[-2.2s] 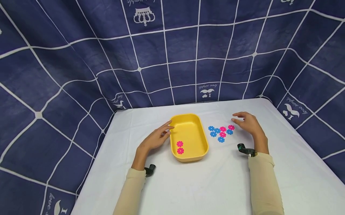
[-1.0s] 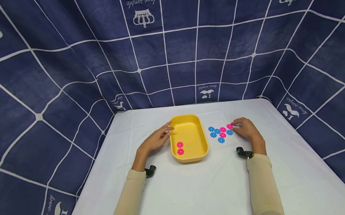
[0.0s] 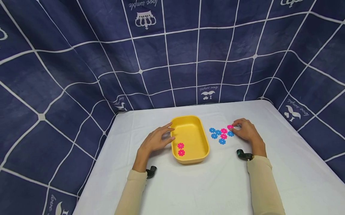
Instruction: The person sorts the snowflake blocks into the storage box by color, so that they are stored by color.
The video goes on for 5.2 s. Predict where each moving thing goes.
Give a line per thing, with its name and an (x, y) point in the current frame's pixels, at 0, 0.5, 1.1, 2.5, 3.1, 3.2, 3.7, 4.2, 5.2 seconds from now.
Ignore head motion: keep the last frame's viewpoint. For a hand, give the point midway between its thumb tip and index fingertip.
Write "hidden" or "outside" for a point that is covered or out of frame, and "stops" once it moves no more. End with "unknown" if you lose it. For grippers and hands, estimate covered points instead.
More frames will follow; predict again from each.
pink snowflake block: (230, 127) (230, 123) (232, 115) (225, 112) (218, 113) (215, 113) (203, 115) (187, 117) (182, 122)
right hand: (232, 129) (232, 125) (234, 116) (227, 113) (219, 114) (217, 114) (204, 116) (187, 118) (182, 123)

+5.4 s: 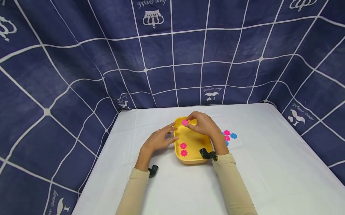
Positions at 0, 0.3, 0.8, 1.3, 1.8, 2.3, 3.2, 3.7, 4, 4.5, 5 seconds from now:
pink snowflake block: (185, 123) (182, 126) (180, 132) (179, 135) (181, 139) stops
right hand: (185, 124) (182, 127) (179, 134) (177, 137) (180, 140) (180, 142) (178, 141) (179, 134) (181, 131) (183, 131) (183, 128)

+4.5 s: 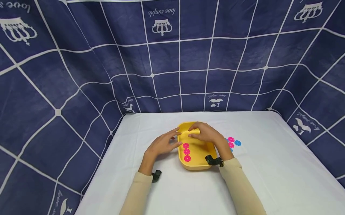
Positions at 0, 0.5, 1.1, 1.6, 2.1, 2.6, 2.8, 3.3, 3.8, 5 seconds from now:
right hand: (187, 135) (188, 132) (193, 130) (201, 126) (212, 123) (225, 120) (229, 120) (231, 123) (230, 130) (232, 139)

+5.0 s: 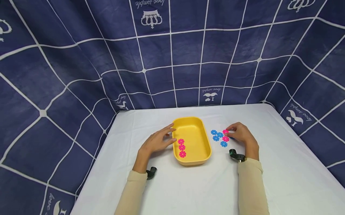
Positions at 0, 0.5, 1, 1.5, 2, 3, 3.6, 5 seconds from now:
pink snowflake block: (225, 132) (225, 130) (225, 129) (227, 123) (228, 118) (222, 117) (214, 117) (194, 117)
right hand: (226, 133) (226, 132) (226, 130) (228, 124) (229, 119) (223, 118) (215, 118) (192, 118)

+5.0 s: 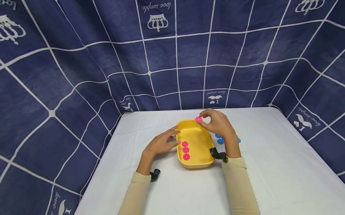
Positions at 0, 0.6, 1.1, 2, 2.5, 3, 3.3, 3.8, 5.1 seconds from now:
pink snowflake block: (199, 119) (188, 122) (188, 122) (186, 126) (185, 129) (182, 131) (182, 133) (183, 137) (184, 139)
right hand: (197, 120) (186, 122) (186, 123) (185, 127) (183, 131) (181, 133) (180, 135) (181, 139) (181, 138)

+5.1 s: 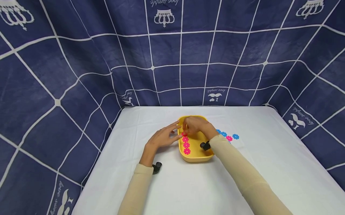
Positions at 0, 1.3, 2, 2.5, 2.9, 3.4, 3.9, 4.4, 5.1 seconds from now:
right hand: (182, 133) (188, 124) (191, 120) (201, 117) (211, 114) (225, 113) (239, 114) (237, 118) (233, 127)

